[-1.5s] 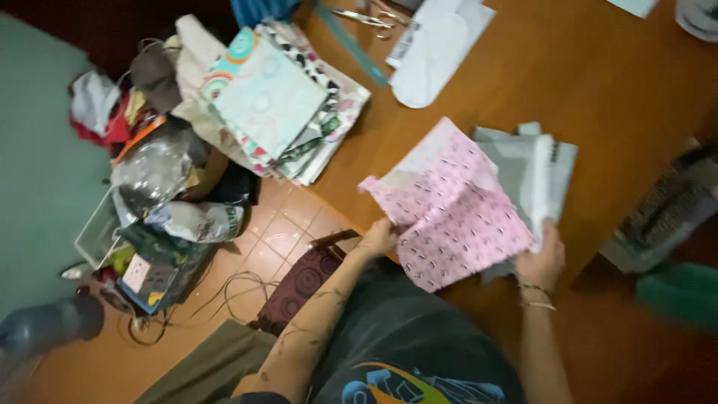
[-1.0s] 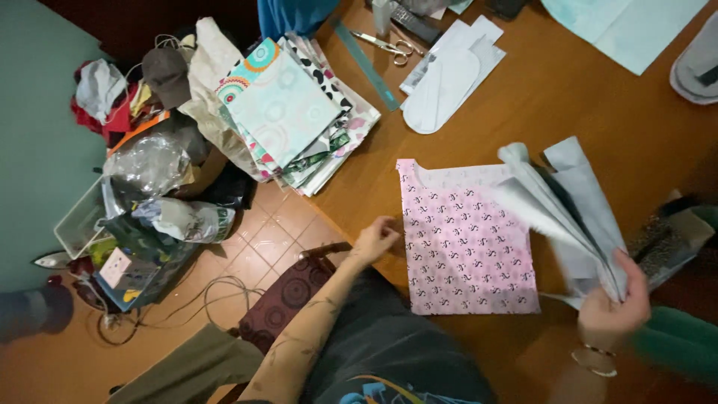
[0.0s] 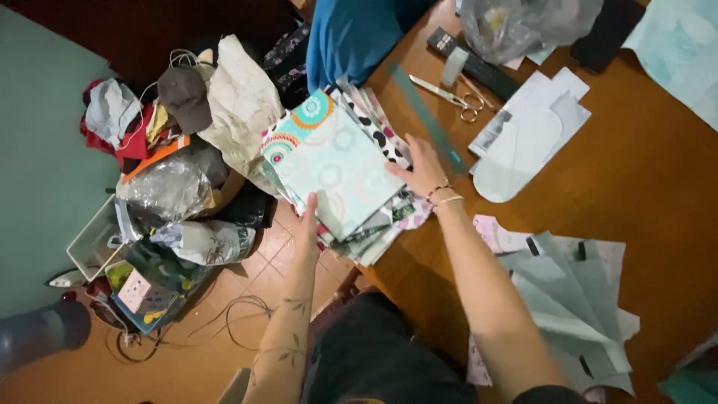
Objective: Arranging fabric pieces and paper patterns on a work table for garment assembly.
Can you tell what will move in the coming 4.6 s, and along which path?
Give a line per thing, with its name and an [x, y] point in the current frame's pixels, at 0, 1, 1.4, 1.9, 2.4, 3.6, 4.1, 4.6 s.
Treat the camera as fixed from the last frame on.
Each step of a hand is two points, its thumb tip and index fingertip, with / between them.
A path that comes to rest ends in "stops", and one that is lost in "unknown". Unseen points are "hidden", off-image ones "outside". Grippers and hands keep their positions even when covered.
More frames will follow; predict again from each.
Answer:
bundle of folded grey fabric: [561, 309] [561, 309] [561, 309] [561, 309] [561, 309] [616, 319] [592, 226] [574, 157]
white oval paper pattern: [516, 155] [516, 155] [516, 155] [554, 149] [656, 187] outside stops
left hand: [320, 177]/[291, 192] [321, 153]/[303, 134] [324, 142]/[302, 112] [438, 214]/[444, 190] [443, 245]/[453, 230] [543, 318]/[529, 288] [582, 370]/[570, 330] [623, 332]/[583, 301]
right hand: [385, 167]/[407, 136] [329, 243]/[336, 244] [372, 215]/[377, 214] [511, 180]/[555, 171] [607, 209]/[636, 203] [636, 332]/[651, 311] unknown

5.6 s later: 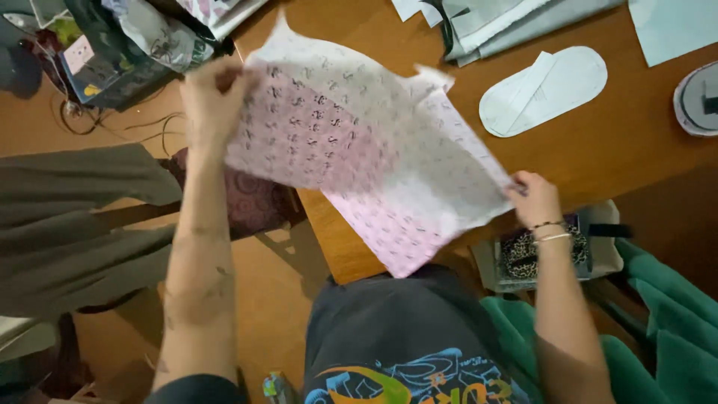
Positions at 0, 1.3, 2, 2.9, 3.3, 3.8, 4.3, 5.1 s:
pink printed fabric with pale reverse: [365, 146] [390, 147] [381, 159] [410, 155] [408, 149] [408, 149] [420, 134] [425, 146]
bundle of folded grey fabric: [516, 22] [516, 22] [516, 22] [516, 22] [516, 22] outside outside outside
left hand: [262, 76]/[260, 78] [307, 177]/[300, 169] [306, 195]/[280, 180] [391, 200]/[387, 149] [416, 187]/[399, 133] [428, 57]/[392, 42] [431, 86]/[435, 56] [426, 93]/[404, 36]
right hand: [504, 190]/[509, 183] [471, 129]/[480, 116] [480, 156]/[490, 134] [541, 111]/[555, 105] [525, 9]/[572, 7] outside outside [469, 67]/[455, 51]

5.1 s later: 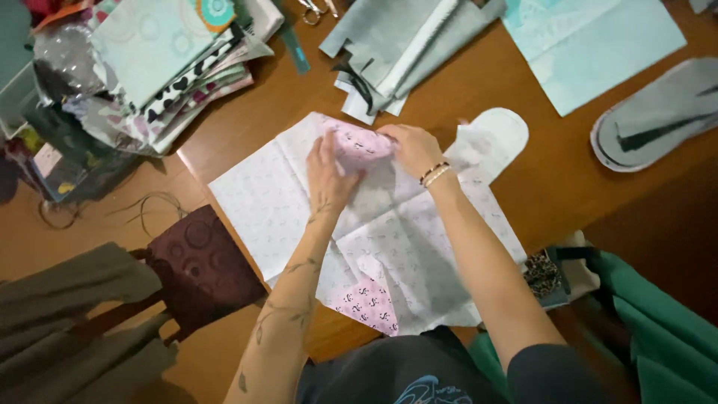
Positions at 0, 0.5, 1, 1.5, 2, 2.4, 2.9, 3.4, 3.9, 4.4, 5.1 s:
pink printed fabric with pale reverse: [370, 224] [347, 204] [345, 201] [316, 236] [438, 75] stops
left hand: [362, 173]/[326, 131] [353, 227]/[310, 186] [340, 282]/[344, 236] [322, 338]/[319, 289] [398, 289]/[399, 250] [605, 101]/[620, 78] outside outside outside outside outside
right hand: [397, 143]/[379, 131] [394, 83]/[406, 82] [382, 240]/[389, 205] [364, 241]/[371, 207] [444, 195]/[451, 178] [695, 35]/[712, 19] outside outside outside outside outside

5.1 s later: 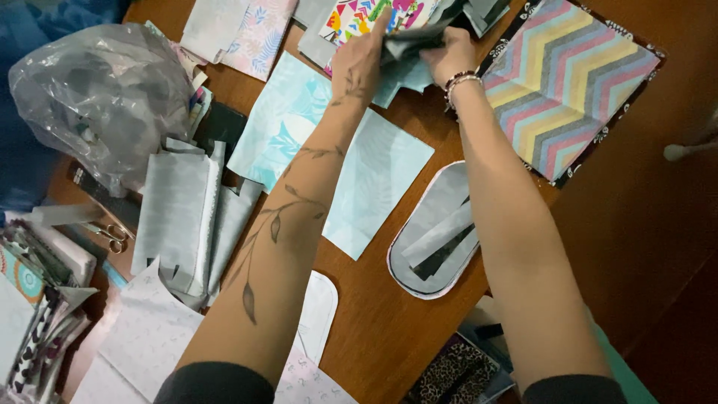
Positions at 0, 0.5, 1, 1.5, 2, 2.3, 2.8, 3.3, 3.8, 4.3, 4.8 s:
stack of colourful and grey fabric cutouts: [387, 22] [360, 24] [380, 26] [386, 23] [406, 40] [406, 40] [406, 40] [406, 40] hidden hidden hidden
turquoise leaf-print tabbed fabric piece: [402, 79] [410, 58] [384, 81] [503, 61] [525, 77] [584, 100] [562, 151] [229, 358] outside outside outside
turquoise leaf-print tabbed fabric piece: hidden hidden hidden hidden hidden hidden hidden [334, 403] outside hidden hidden
small turquoise leaf-print fabric piece: hidden hidden hidden hidden [471, 59] [411, 26] [406, 12] [406, 12] hidden hidden hidden
left hand: [366, 52]/[388, 9] [363, 29]/[350, 11] [377, 49]/[371, 26] [362, 54]/[383, 37] [471, 18]/[475, 12] outside [393, 41]/[382, 38] [222, 350]/[197, 304] outside outside outside
right hand: [425, 51]/[425, 42] [421, 42]/[434, 47] [434, 20]/[427, 17] [505, 36]/[564, 13] [511, 42]/[557, 1] [597, 80]/[669, 38] [529, 194]/[555, 172] [311, 346]/[320, 276] outside outside/[295, 381] [310, 384]/[310, 365]

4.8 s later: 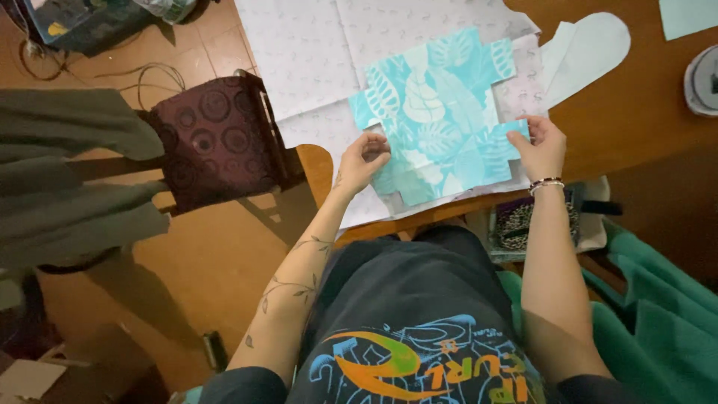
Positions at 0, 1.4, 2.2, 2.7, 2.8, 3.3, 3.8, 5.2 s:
turquoise leaf-print tabbed fabric piece: [435, 118] [460, 122] [449, 133] [441, 132] [442, 134] [450, 112] [458, 120] [460, 118]
left hand: [389, 159]/[385, 141] [419, 180]/[401, 167] [402, 85]/[400, 71] [377, 156]/[362, 139] [378, 161]/[365, 139] [413, 186]/[395, 144] [429, 215]/[406, 147] [427, 204]/[409, 155]
right hand: [510, 135]/[521, 120] [538, 140]/[543, 128] [451, 213]/[452, 206] [505, 153]/[522, 141] [501, 149]/[512, 141] [512, 131]/[525, 119] [514, 154]/[533, 111] [536, 143]/[548, 132]

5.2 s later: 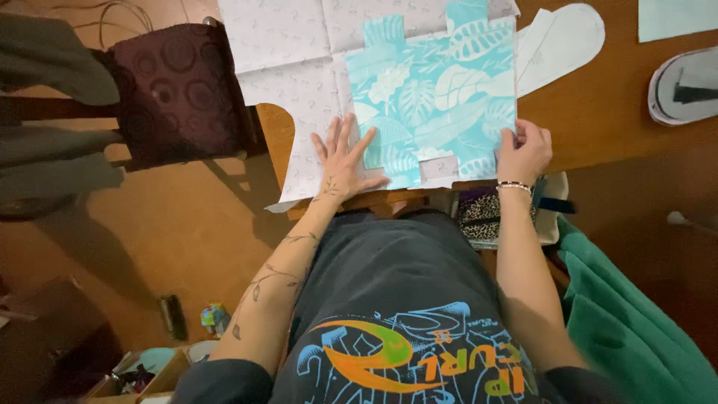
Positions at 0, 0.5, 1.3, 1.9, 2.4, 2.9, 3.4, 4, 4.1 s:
turquoise leaf-print tabbed fabric piece: [432, 98] [434, 96] [334, 48] outside outside outside outside outside outside
left hand: [389, 183]/[375, 130] [388, 183]/[376, 129] [281, 86]/[316, 83] [255, 8]/outside [239, 26]/[233, 18] [237, 36]/[234, 31] [232, 30]/[230, 23] [313, 78]/[321, 68] [314, 75]/[320, 65]
right hand: [503, 133]/[516, 123] [501, 122]/[521, 116] [311, 5]/outside [381, 20]/[391, 16] [380, 22]/[393, 18] [378, 33]/[393, 28] [378, 29]/[388, 27] outside outside

